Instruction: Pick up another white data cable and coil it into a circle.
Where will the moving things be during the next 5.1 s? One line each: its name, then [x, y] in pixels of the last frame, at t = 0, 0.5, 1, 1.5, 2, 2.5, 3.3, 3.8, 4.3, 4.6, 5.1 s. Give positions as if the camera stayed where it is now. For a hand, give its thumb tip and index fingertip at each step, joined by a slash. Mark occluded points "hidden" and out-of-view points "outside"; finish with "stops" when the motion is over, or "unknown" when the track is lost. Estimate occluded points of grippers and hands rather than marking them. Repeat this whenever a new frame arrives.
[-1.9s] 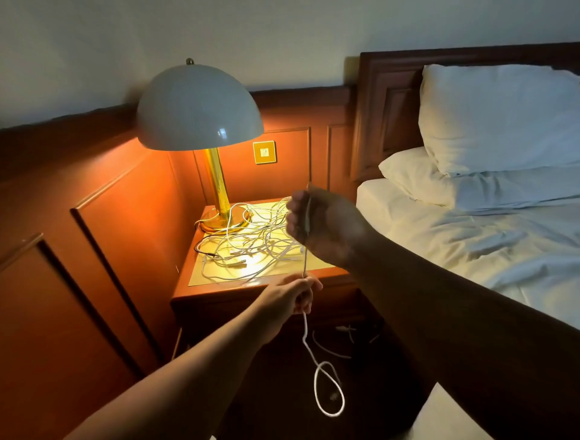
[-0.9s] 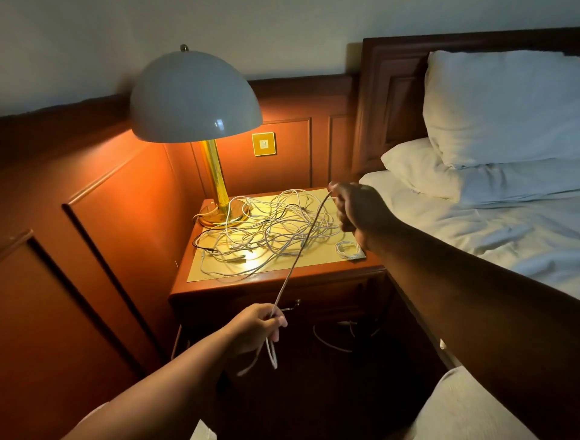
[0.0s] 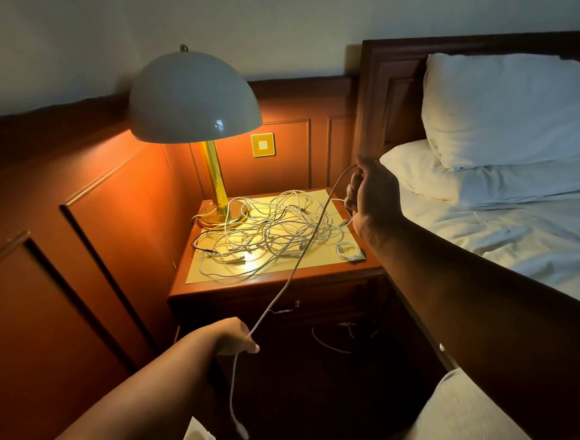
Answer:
white data cable: [288, 281] [281, 278] [275, 258] [319, 296] [311, 300] [281, 290] [305, 273] [300, 269] [303, 274] [303, 265] [298, 260]
left hand: [260, 346]/[253, 343] [233, 349]/[253, 324] [208, 317]/[216, 305] [262, 310]/[257, 304] [322, 272]/[324, 259] [310, 263]/[312, 246] [300, 235]/[300, 240] [292, 219]/[295, 223] [299, 219]/[298, 222] [295, 236]/[305, 234] [307, 256]/[299, 261]
right hand: [359, 155]/[350, 183] [388, 167]/[373, 175] [383, 180]/[389, 181] [338, 171]/[328, 182] [318, 182]/[315, 193] [312, 209]/[309, 227] [305, 228]/[307, 254] [305, 217]/[290, 234] [295, 213]/[285, 238] [301, 203]/[275, 219] [301, 247]/[307, 276]

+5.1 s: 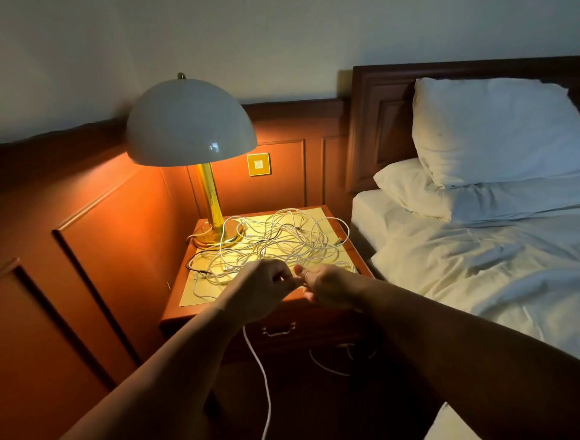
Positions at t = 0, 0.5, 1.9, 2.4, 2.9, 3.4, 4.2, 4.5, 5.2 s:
white data cable: [292, 283] [293, 305] [290, 306] [283, 292] [289, 273] [295, 275] [297, 268] stops
left hand: [301, 280]/[292, 284] [286, 268]/[301, 269] [295, 268]/[296, 286] [286, 239]/[287, 261] [280, 264]/[279, 252] [302, 285]/[298, 262] [283, 279]/[289, 245] [283, 282]/[284, 259] [287, 274]/[294, 276]
right hand: [294, 270]/[301, 299] [279, 261]/[256, 282] [289, 261]/[295, 293] [297, 251]/[293, 267] [311, 244]/[303, 258] [306, 247]/[296, 255] [302, 253]/[297, 250] [310, 248]/[302, 249] [324, 250]/[311, 260]

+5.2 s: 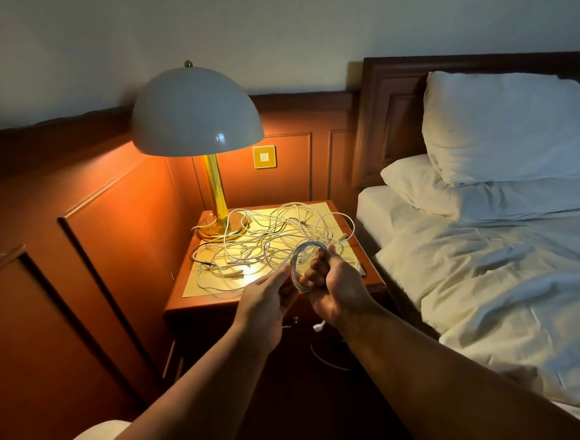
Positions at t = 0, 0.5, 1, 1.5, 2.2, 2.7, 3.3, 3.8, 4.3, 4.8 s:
white data cable: [306, 267] [304, 267] [301, 270] [310, 265] [298, 265] [297, 264] [293, 258] [300, 258] [294, 256] [290, 258]
left hand: [293, 269]/[299, 271] [300, 270]/[294, 258] [298, 286]/[286, 260] [284, 288]/[292, 279] [293, 276]/[296, 274] [291, 269]/[296, 269] [282, 259]/[294, 251] [295, 278]/[295, 256] [283, 262]/[288, 268] [278, 259]/[271, 257]
right hand: [330, 246]/[317, 255] [329, 249]/[312, 261] [327, 247]/[312, 253] [336, 240]/[319, 251] [324, 259]/[303, 268] [323, 257]/[304, 268] [308, 257]/[309, 255] [315, 250]/[315, 250] [295, 274]/[290, 278] [304, 265]/[297, 273]

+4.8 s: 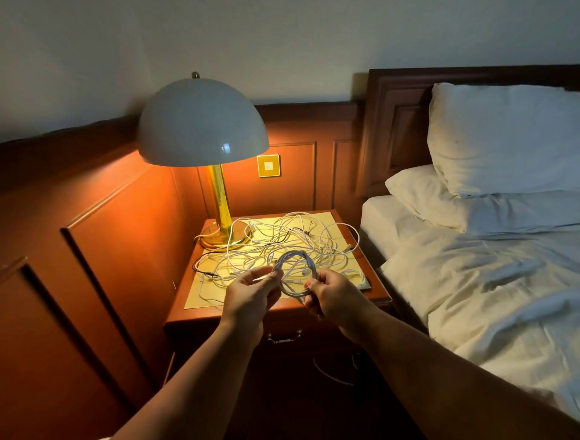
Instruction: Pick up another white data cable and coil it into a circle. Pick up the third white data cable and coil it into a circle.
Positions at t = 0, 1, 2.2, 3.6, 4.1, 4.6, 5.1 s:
white data cable: [295, 273] [298, 279] [325, 280] [315, 284] stops
white data cable: hidden hidden hidden [274, 239] [312, 247] [292, 238] [289, 268]
left hand: [282, 273]/[275, 270] [289, 283]/[283, 270] [309, 269]/[317, 282] [260, 210]/[259, 210] [319, 262]/[313, 256] [298, 244]/[300, 238] [280, 245]/[280, 247]
right hand: [309, 279]/[302, 288] [317, 287]/[307, 293] [325, 285]/[331, 288] [304, 260]/[304, 261] [312, 236]/[307, 244] [292, 241]/[292, 244] [301, 221]/[304, 231]

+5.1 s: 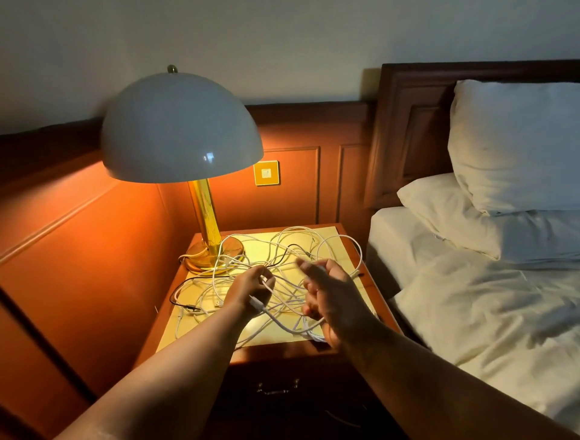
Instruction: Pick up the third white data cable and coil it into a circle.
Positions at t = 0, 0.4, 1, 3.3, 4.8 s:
white data cable: [283, 313] [287, 296] [273, 237] outside [271, 408]
left hand: [274, 276]/[273, 278] [263, 280]/[268, 272] [232, 271]/[234, 285] [296, 348]/[300, 366] [267, 422]/[273, 432]
right hand: [297, 261]/[302, 272] [280, 293]/[286, 297] [326, 247]/[316, 252] [296, 384]/[298, 331] [289, 370]/[278, 361]

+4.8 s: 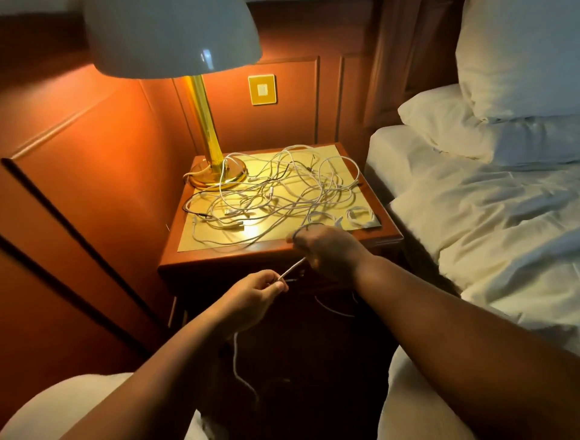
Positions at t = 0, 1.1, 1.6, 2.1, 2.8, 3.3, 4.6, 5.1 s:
white data cable: [285, 274] [290, 260] [282, 274] [280, 266] [278, 275] [288, 273] [269, 265] [278, 255]
left hand: [283, 283]/[288, 290] [291, 268]/[302, 268] [287, 272]/[283, 271] [282, 258]/[294, 259] [290, 272]/[284, 265] [281, 245]/[292, 257] [260, 236]/[275, 244] [271, 247]/[280, 248]
right hand: [300, 246]/[290, 241] [298, 220]/[277, 217] [285, 260]/[290, 281] [293, 227]/[272, 235] [289, 267]/[289, 281] [289, 242]/[296, 260] [275, 235]/[276, 246] [291, 226]/[291, 239]

